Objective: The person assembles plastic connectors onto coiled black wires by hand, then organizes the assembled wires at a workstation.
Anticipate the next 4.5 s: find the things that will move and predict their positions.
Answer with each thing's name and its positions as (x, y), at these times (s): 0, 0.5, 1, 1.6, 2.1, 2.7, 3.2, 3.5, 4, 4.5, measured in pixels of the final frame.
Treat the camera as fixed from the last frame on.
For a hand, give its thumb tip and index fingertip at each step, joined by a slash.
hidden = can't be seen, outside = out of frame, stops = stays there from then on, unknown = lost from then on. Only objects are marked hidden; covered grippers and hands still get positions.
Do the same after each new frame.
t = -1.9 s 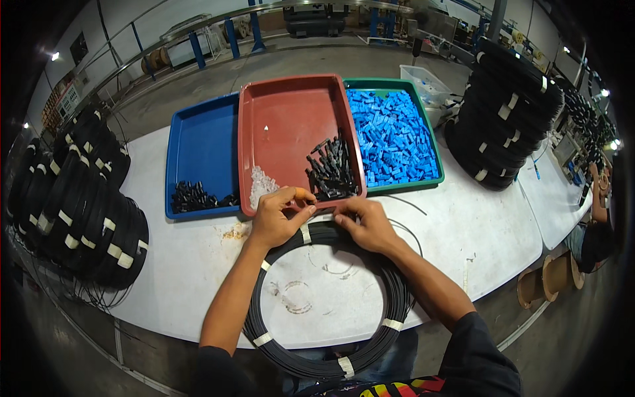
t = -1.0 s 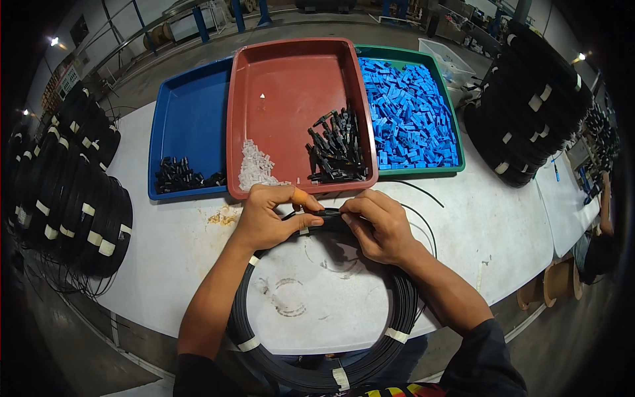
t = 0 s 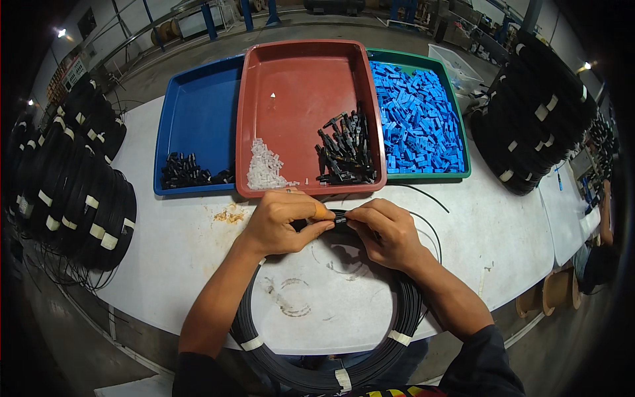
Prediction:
coiled black wire with tape bands: (325, 302) (326, 301) (327, 300) (330, 293) (328, 283) (326, 292) (324, 304) stops
black connector body: hidden hidden hidden hidden (338, 119) (310, 141) (326, 216) (324, 222) (333, 219) (333, 222)
left hand: (329, 226)/(329, 217) (328, 234)/(324, 231) (320, 222)/(324, 209) (317, 181)/(323, 174) (335, 120)/(335, 108) (324, 141)/(316, 135) (326, 220)/(316, 212) (332, 228)/(333, 212) (332, 225)/(340, 206) (328, 227)/(334, 217)
right hand: (352, 225)/(349, 214) (347, 238)/(339, 224) (347, 236)/(342, 225) (344, 235)/(342, 226) (348, 238)/(347, 228) (350, 228)/(347, 215) (348, 234)/(341, 223) (348, 236)/(342, 224) (352, 229)/(347, 220) (355, 228)/(350, 217)

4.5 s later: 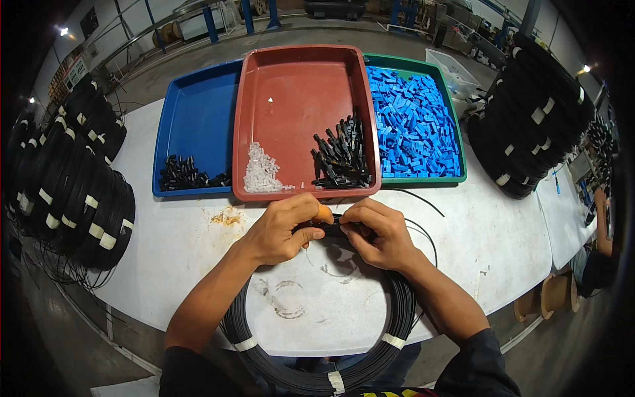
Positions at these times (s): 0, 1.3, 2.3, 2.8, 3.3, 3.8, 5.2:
black connector body: (327, 225) (332, 222) (323, 231) (326, 227) (331, 230) (335, 226) (341, 240)
left hand: (323, 231)/(328, 221) (319, 229)/(325, 220) (329, 235)/(321, 227) (325, 234)/(307, 235) (333, 236)/(314, 237) (329, 233)/(327, 223) (333, 244)/(329, 244)
right hand: (350, 232)/(344, 221) (347, 228)/(344, 220) (347, 239)/(343, 225) (349, 234)/(351, 223) (353, 235)/(352, 226) (351, 230)/(351, 221) (353, 244)/(349, 235)

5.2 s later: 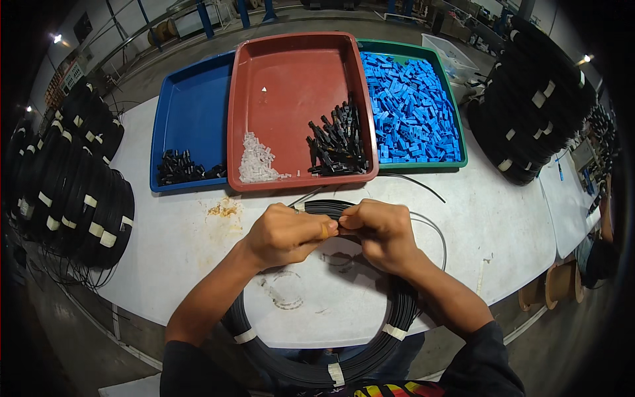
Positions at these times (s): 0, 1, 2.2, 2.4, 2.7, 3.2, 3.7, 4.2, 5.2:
coiled black wire with tape bands: (319, 296) (317, 295) (317, 286) (315, 285) (312, 278) (311, 277) (314, 276) (320, 295) (318, 295)
small black connector boot: hidden (343, 211) (344, 224) (344, 226) (349, 226) (351, 227) (349, 227) (342, 212) (345, 216)
black connector body: (338, 228) (328, 212) (329, 225) (330, 227) (336, 228) (338, 229) (336, 227) (327, 212) (329, 216)
small clear plastic cap: hidden hidden hidden hidden hidden hidden (267, 152) (287, 189) (301, 206)
left hand: (329, 233)/(326, 232) (319, 219)/(318, 203) (261, 170)/(263, 159) (256, 162)/(258, 153) (261, 155)/(268, 149) (265, 156)/(266, 149) (273, 147)/(272, 143) (285, 187)/(286, 185) (294, 206)/(294, 199)
right hand: (351, 232)/(346, 223) (360, 219)/(344, 211) (351, 232)/(343, 217) (354, 232)/(348, 219) (356, 233)/(351, 218) (356, 233)/(351, 217) (356, 233)/(351, 217) (350, 220)/(346, 208) (353, 223)/(348, 211)

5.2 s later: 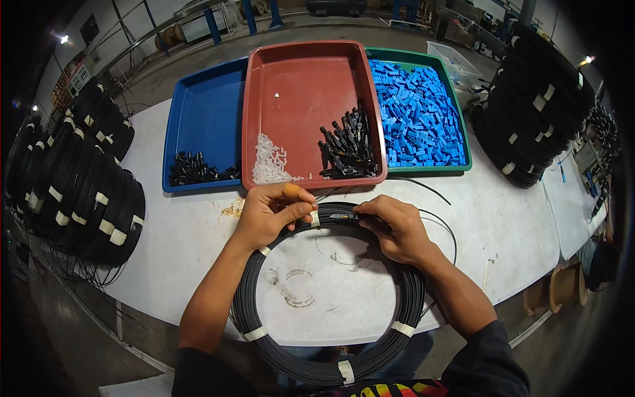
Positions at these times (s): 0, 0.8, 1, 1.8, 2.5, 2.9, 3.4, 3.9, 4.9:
coiled black wire with tape bands: (328, 294) (328, 293) (328, 293) (330, 294) (329, 294) (329, 294) (329, 294) (336, 292) (344, 278)
small black connector boot: (356, 216) (353, 222) (354, 223) (350, 223) (343, 238) (342, 240) (343, 232) hidden hidden
black connector body: (340, 216) (338, 222) (338, 224) (338, 224) (331, 241) (331, 242) (330, 235) (323, 238) (314, 255)
small clear plastic cap: (314, 206) (324, 224) (326, 225) (326, 225) hidden hidden hidden hidden hidden
left hand: (307, 206)/(307, 199) (317, 230)/(317, 221) (318, 231)/(317, 223) (315, 233)/(318, 224) (322, 261)/(324, 236) (319, 257)/(324, 240) (317, 242)/(323, 235) (307, 255)/(306, 224) (419, 138)/(423, 132)
right hand: (363, 223)/(358, 211) (360, 230)/(356, 216) (361, 230)/(355, 216) (362, 236)/(352, 217) (362, 242)/(347, 229) (363, 245)/(348, 234) (362, 239)/(347, 227) (346, 246)/(332, 230) (336, 261)/(330, 248)

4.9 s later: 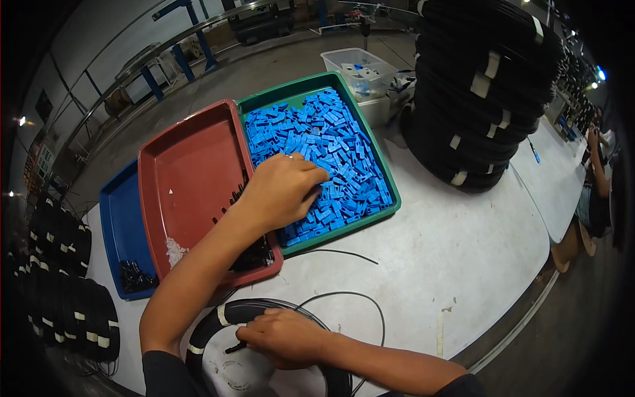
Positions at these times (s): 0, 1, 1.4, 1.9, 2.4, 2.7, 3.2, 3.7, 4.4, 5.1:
coiled black wire with tape bands: (270, 362) (264, 370) (260, 378) stops
black connector body: (236, 347) (238, 335) (238, 322) (244, 325) (242, 330) (240, 329) (241, 327) (244, 328) (239, 328) (251, 312)
blue connector housing: hidden (251, 208) (205, 292) (222, 324) hidden hidden hidden hidden (216, 327) (213, 324)
left hand: (319, 194)/(323, 184) (246, 217)/(244, 204) (203, 298)/(208, 281) (232, 333)/(229, 325) (232, 336)/(228, 329) (231, 334)/(227, 329) (233, 333)/(228, 328) (233, 334)/(228, 328) (233, 337)/(200, 294) (217, 329)/(206, 320)
right hand: (259, 348)/(250, 338) (255, 336)/(252, 327) (259, 325)/(243, 311) (281, 327)/(248, 319) (284, 332)/(248, 328) (285, 338)/(241, 328) (285, 338)/(239, 327) (287, 335)/(245, 327) (288, 338)/(240, 326) (270, 317)/(257, 308)

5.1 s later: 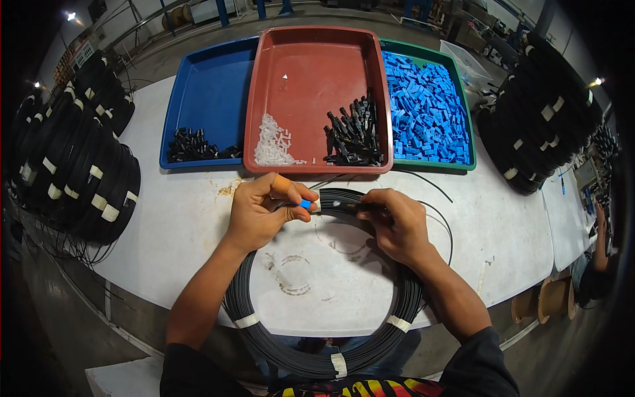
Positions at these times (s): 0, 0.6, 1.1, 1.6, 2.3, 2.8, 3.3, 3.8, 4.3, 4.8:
small black connector boot: hidden (354, 212) (349, 219) (350, 219) (346, 227) (346, 226) (345, 225) (348, 224) (345, 222) (351, 220)
black connector body: (347, 205) (338, 214) (337, 221) (338, 221) (333, 229) (334, 227) (334, 227) (336, 226) (334, 225) (343, 221)
blue connector housing: (306, 204) (313, 214) (320, 224) (321, 224) (313, 230) (315, 228) (318, 227) (319, 228) (317, 228) hidden
left hand: (307, 212)/(299, 197) (317, 225)/(314, 205) (322, 234)/(323, 202) (318, 230)/(319, 205) (316, 234)/(324, 209) (320, 234)/(334, 210) (323, 235)/(336, 207) (322, 234)/(333, 210) (323, 230)/(334, 208) (327, 235)/(328, 224)
right hand: (361, 217)/(361, 199) (359, 219)/(359, 207) (350, 228)/(356, 214) (349, 227)/(355, 210) (352, 235)/(357, 229) (362, 232)/(357, 226) (363, 233)/(354, 227) (363, 232)/(359, 226) (357, 230)/(355, 224) (349, 226)/(347, 213)

